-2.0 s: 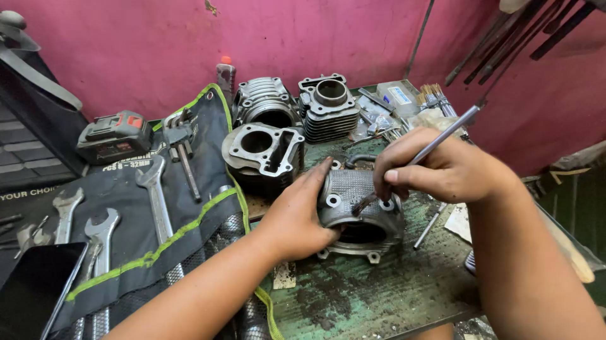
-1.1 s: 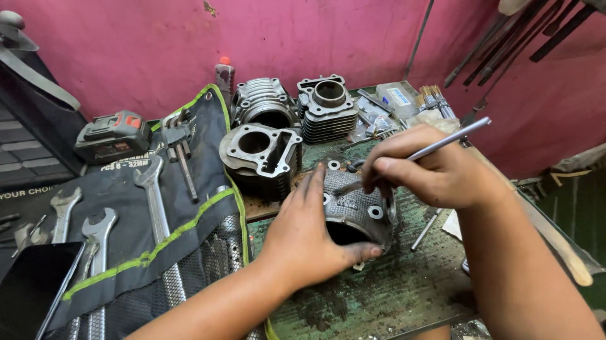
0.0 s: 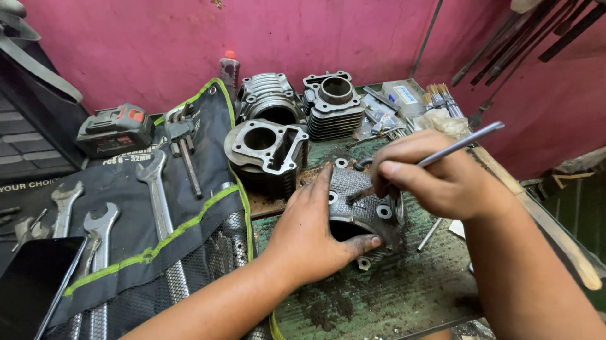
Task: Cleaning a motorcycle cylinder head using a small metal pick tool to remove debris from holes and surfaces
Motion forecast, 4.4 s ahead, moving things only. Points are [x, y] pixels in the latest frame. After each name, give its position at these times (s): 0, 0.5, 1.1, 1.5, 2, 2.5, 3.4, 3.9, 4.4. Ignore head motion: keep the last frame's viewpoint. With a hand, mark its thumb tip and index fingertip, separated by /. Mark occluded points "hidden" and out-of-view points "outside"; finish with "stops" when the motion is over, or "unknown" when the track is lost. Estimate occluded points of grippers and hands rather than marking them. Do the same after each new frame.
thin silver-handled brush pick: [425, 161] [426, 155] [434, 146] [437, 142] [418, 150] [424, 159] [448, 162] [428, 174] [440, 170]
left hand: [376, 243]/[328, 165] [385, 233]/[330, 194] [365, 236]/[337, 159] [370, 244]/[339, 166] [371, 243]/[343, 161] [373, 237]/[316, 170] [328, 226]/[325, 164] [327, 219]/[336, 162] [344, 235]/[328, 159]
right hand: [380, 167]/[377, 194] [386, 159]/[379, 184] [390, 151]/[395, 181] [394, 146]/[384, 172] [379, 154]/[378, 176] [382, 161]/[401, 179] [401, 165]/[395, 190] [383, 185]/[399, 213] [391, 177]/[419, 194]

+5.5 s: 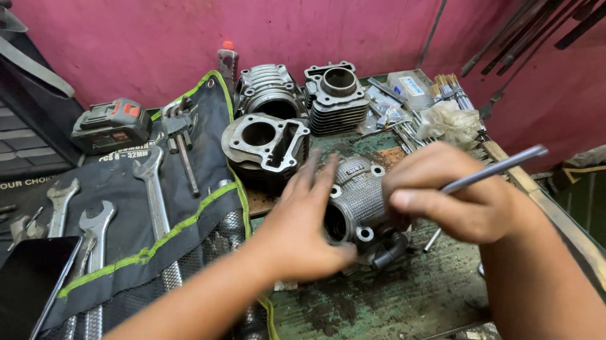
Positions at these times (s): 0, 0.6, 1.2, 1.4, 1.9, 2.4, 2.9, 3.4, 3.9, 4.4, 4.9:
grey metal cylinder head: [360, 210] [363, 208] [373, 199] [371, 199] [371, 201] [369, 201] [369, 201] [369, 198] [365, 197] [371, 199] [372, 198]
thin silver-handled brush pick: [456, 185] [445, 178] [448, 177] [452, 172] [435, 177] [417, 167] [415, 166] [406, 215] [388, 234] [424, 193] [451, 181]
left hand: [349, 252]/[334, 153] [381, 274]/[343, 190] [382, 261]/[338, 167] [382, 259]/[348, 173] [381, 260]/[346, 174] [381, 257]/[340, 173] [382, 259]/[341, 171] [361, 253]/[329, 170] [353, 250]/[331, 169] [390, 256]/[338, 171] [378, 252]/[348, 170]
right hand: [393, 199]/[413, 223] [400, 195]/[421, 214] [390, 190]/[378, 209] [394, 186]/[411, 209] [382, 187]/[408, 211] [369, 171]/[381, 205] [366, 166]/[391, 201] [347, 229]/[374, 235] [339, 238]/[371, 241] [371, 216]/[403, 229] [389, 193]/[427, 204]

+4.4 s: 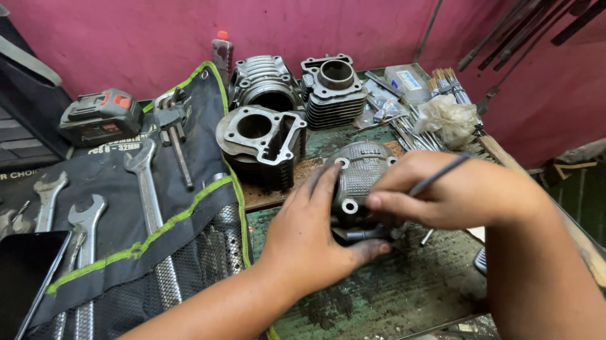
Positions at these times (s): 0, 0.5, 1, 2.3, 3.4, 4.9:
grey metal cylinder head: [367, 193] [369, 191] [367, 192] [380, 196] [374, 206] [361, 225]
thin silver-handled brush pick: [421, 186] [450, 174] [424, 193] [458, 149] [469, 170] [467, 165]
left hand: [386, 250]/[335, 165] [374, 246]/[345, 164] [396, 256]/[339, 167] [379, 239]/[351, 149] [366, 237]/[364, 150] [359, 279]/[350, 156]
right hand: [368, 210]/[400, 223] [387, 186]/[424, 198] [366, 207]/[402, 213] [413, 153]/[424, 180] [391, 177]/[439, 206] [412, 197]/[417, 195]

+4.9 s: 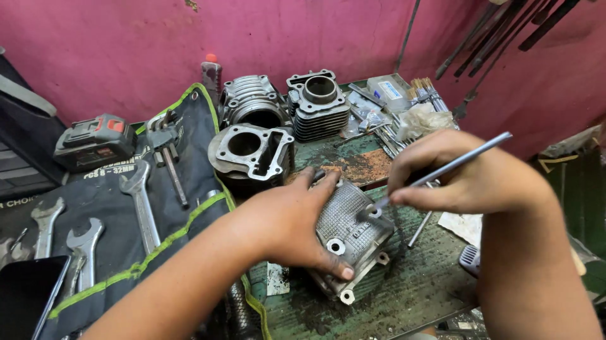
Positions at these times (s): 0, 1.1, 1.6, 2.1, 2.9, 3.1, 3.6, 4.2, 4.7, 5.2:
grey metal cylinder head: [348, 232] [345, 236] [341, 237] [338, 233] [338, 232] [344, 228] [339, 220] [335, 219] [331, 218] [330, 218]
thin silver-handled brush pick: [437, 174] [433, 170] [438, 170] [412, 178] [428, 172] [442, 159] [456, 170] [438, 202] [453, 196] [440, 201]
left hand: [349, 283]/[336, 168] [319, 282]/[351, 182] [319, 273]/[334, 195] [314, 281]/[336, 171] [312, 255]/[325, 173] [323, 246]/[337, 162] [321, 237]/[343, 165] [316, 234]/[341, 164] [310, 236]/[336, 163] [306, 237]/[333, 164]
right hand: [390, 204]/[395, 203] [390, 196]/[392, 195] [393, 193]/[387, 184] [368, 195]/[360, 191] [372, 176]/[386, 195] [393, 159]/[391, 182] [408, 164]/[393, 182] [382, 193]/[377, 207] [405, 187]/[391, 203] [384, 196]/[381, 209]

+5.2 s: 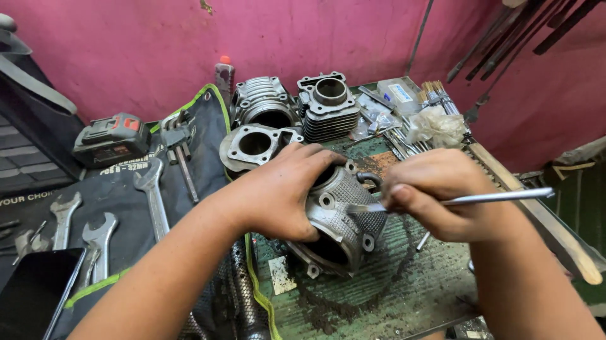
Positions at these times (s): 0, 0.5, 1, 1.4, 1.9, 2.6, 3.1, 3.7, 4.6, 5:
thin silver-handled brush pick: [451, 200] [458, 194] [470, 197] [452, 188] [465, 174] [443, 159] [432, 174] [436, 171] [428, 159] [435, 155]
left hand: [315, 235]/[343, 163] [316, 234]/[343, 164] [316, 234]/[343, 165] [316, 232]/[343, 166] [313, 234]/[342, 166] [314, 234]/[343, 166] [303, 211]/[349, 161] [298, 209]/[361, 173] [312, 206]/[287, 200] [333, 212]/[327, 192]
right hand: [395, 194]/[391, 208] [405, 187]/[396, 195] [409, 194]/[412, 213] [403, 178]/[397, 194] [409, 165]/[412, 194] [396, 147]/[402, 172] [392, 175]/[418, 189] [387, 183]/[390, 176] [391, 161]/[379, 168] [397, 150]/[392, 160]

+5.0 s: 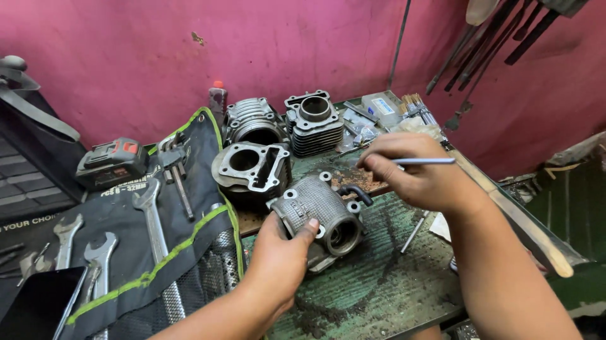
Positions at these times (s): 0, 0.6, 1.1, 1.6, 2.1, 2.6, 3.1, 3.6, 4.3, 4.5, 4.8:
grey metal cylinder head: [316, 221] [336, 221] [319, 212] [319, 214] [318, 213] [320, 213] [318, 213] [318, 213] [321, 213] [323, 212] [325, 210]
thin silver-handled brush pick: [400, 161] [432, 157] [392, 191] [384, 205] [388, 207] [412, 197] [380, 212] [384, 202] [380, 200] [404, 189] [399, 177]
left hand: [315, 219]/[310, 201] [328, 221]/[317, 196] [308, 181]/[298, 190] [316, 180]/[305, 192] [316, 179]/[306, 191] [312, 180]/[305, 191] [312, 180]/[305, 190] [312, 180]/[307, 187] [315, 179]/[311, 180] [313, 178]/[308, 181] [313, 179]/[296, 173]
right hand: [366, 159]/[363, 168] [397, 143]/[389, 162] [352, 196]/[351, 212] [350, 209]/[344, 217] [345, 215]/[347, 220] [366, 203]/[381, 211] [338, 222]/[356, 227] [343, 213]/[359, 216] [342, 215]/[353, 217] [361, 191]/[364, 199] [358, 177]/[358, 186]

